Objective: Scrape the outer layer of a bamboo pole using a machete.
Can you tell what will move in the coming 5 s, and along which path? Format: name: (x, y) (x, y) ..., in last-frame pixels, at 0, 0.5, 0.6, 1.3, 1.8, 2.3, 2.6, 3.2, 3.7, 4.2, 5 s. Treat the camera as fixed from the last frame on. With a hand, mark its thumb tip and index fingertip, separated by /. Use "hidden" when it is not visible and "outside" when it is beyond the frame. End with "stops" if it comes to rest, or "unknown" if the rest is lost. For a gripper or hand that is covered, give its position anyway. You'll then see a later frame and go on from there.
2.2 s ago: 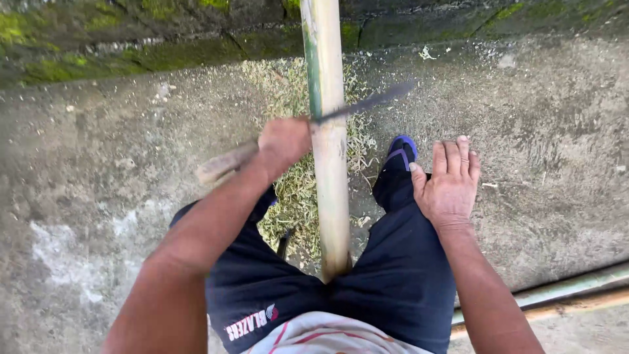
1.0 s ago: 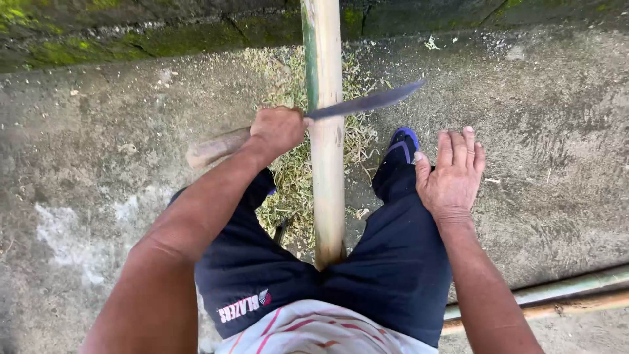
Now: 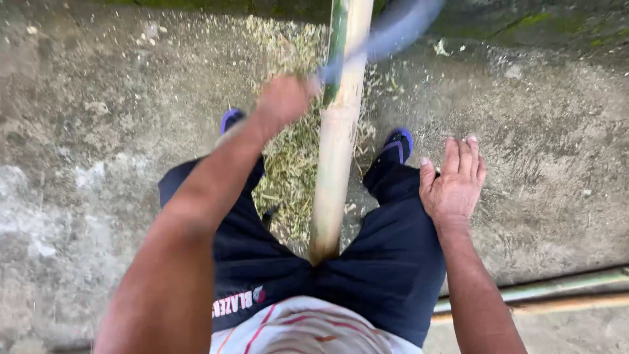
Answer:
machete with wooden handle: (326, 75) (322, 74) (324, 76) (323, 92) (320, 108) (325, 110) (336, 84) (317, 75) (332, 134) (328, 121) (194, 119)
left hand: (305, 86)/(297, 92) (311, 98)/(301, 98) (310, 102)/(301, 102) (300, 119)/(293, 121) (319, 98)/(295, 106) (316, 109)/(299, 115) (324, 106)/(307, 112) (313, 97)/(300, 101) (330, 132)/(313, 136) (325, 126)/(308, 135) (203, 119)/(210, 135)
right hand: (425, 159)/(452, 139) (426, 159)/(455, 138) (430, 157)/(458, 136) (440, 159)/(469, 138) (438, 161)/(468, 142) (440, 163)/(469, 143) (437, 163)/(468, 143) (437, 164)/(465, 145) (437, 163)/(464, 143) (431, 160)/(460, 139) (339, 194)/(343, 181)

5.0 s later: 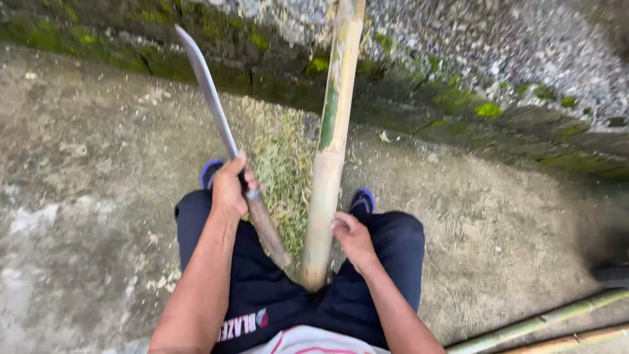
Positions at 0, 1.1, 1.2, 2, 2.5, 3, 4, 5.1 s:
machete with wooden handle: (233, 151) (268, 119) (277, 111) (297, 90) (295, 83) (292, 85) (273, 115) (260, 154)
thick, partly scraped bamboo pole: (330, 155) (325, 153) (328, 146) (326, 133) (327, 142) (326, 149) stops
left hand: (241, 153)/(242, 165) (276, 121)/(275, 130) (285, 115)/(283, 123) (308, 106)/(305, 110) (306, 99)/(302, 104) (304, 100)/(299, 105) (282, 128)/(281, 133) (264, 166)/(272, 181)
right hand: (333, 226)/(334, 217) (314, 150)/(348, 136) (318, 139)/(349, 132) (319, 125)/(323, 113) (326, 131)/(322, 121) (319, 135)/(326, 124) (410, 176)/(409, 168) (409, 225)/(408, 212)

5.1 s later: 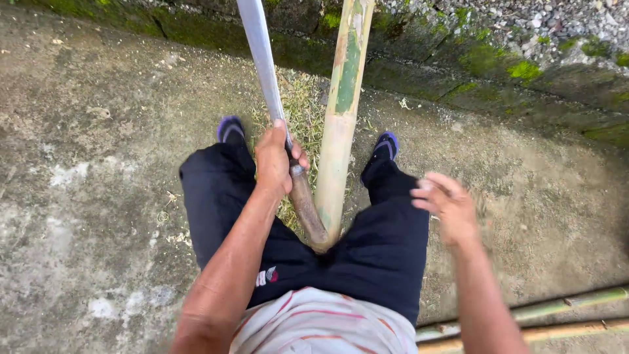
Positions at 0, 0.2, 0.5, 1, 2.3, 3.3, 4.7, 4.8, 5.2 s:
machete with wooden handle: (277, 113) (283, 120) (313, 89) (343, 47) outside (322, 91) outside outside (332, 24)
left hand: (280, 126)/(288, 141) (286, 126)/(292, 140) (312, 111)/(313, 126) (337, 42)/(320, 57) outside (322, 87)/(303, 100) outside outside (333, 20)/(313, 29)
right hand: (429, 192)/(429, 179) (381, 175)/(380, 176) (398, 93)/(412, 75) (390, 45)/(397, 44) outside (363, 90)/(383, 87) unknown

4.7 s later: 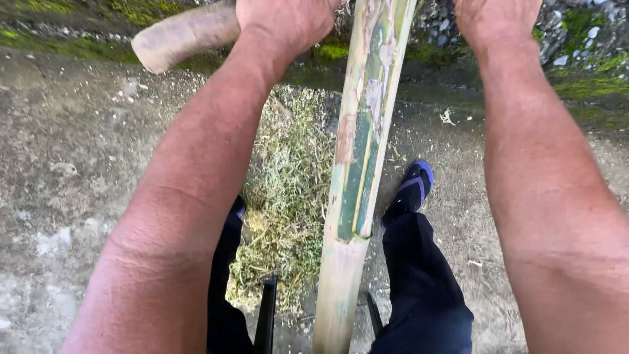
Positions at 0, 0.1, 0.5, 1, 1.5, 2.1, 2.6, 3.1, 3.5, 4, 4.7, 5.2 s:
machete with wooden handle: (334, 2) (349, 6) (326, 109) (314, 233) (310, 239) (322, 79) (312, 194) (327, 34) (330, 42) (308, 222) (317, 161) (313, 110)
left hand: (336, 4)/(322, 2) (339, 15)/(319, 13) (324, 120)/(296, 122) (307, 240)/(286, 235) (302, 248)/(291, 243) (318, 86)/(288, 96) (309, 193)/(283, 195) (323, 44)/(291, 49) (333, 48)/(298, 49) (305, 226)/(281, 227) (306, 172)/(279, 180) (314, 124)/(286, 128)

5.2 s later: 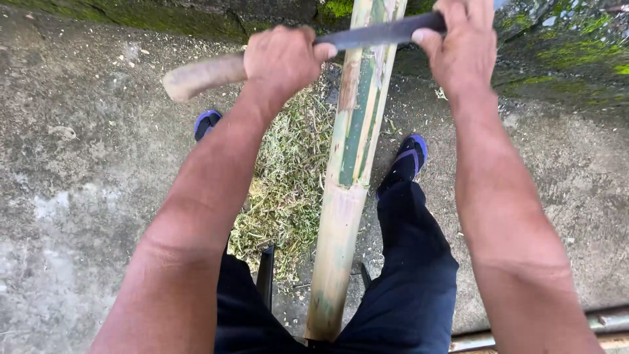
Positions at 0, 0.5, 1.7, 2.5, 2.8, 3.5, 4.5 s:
machete with wooden handle: (334, 41) (326, 153) (317, 120) (328, 179) (328, 171) (340, 201) (326, 180)
left hand: (336, 52)/(305, 61) (326, 157)/(301, 159) (311, 146)/(292, 149) (327, 191)/(296, 195) (330, 190)/(301, 190) (340, 199)/(315, 202) (327, 190)/(301, 190)
right hand: (415, 45)/(435, 18) (393, 157)/(413, 137) (426, 208)/(476, 181) (444, 267)/(488, 248) (451, 268)/(489, 250) (457, 266)/(493, 250) (457, 264)/(489, 249)

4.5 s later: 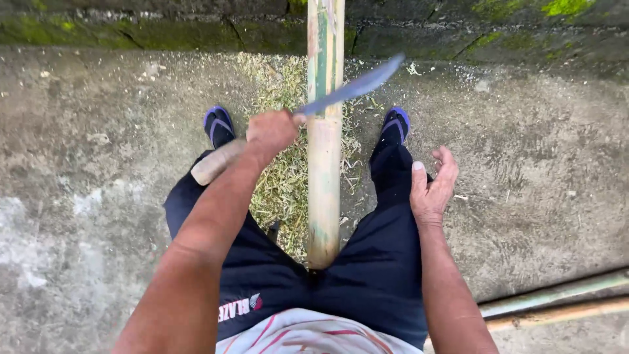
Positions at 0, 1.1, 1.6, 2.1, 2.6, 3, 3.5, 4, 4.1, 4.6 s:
machete with wooden handle: (304, 111) (315, 137) (273, 115) (267, 110) (287, 81) outside outside outside outside (272, 45)
left hand: (303, 116)/(285, 126) (315, 139)/(299, 148) (276, 125)/(274, 144) (265, 126)/(264, 142) (286, 83)/(272, 99) outside outside outside outside (270, 41)/(254, 58)
right hand: (418, 164)/(442, 147) (404, 163)/(422, 150) (355, 140)/(359, 129) (344, 161)/(345, 153) (343, 52)/(353, 15) outside outside outside outside (335, 36)/(349, 10)

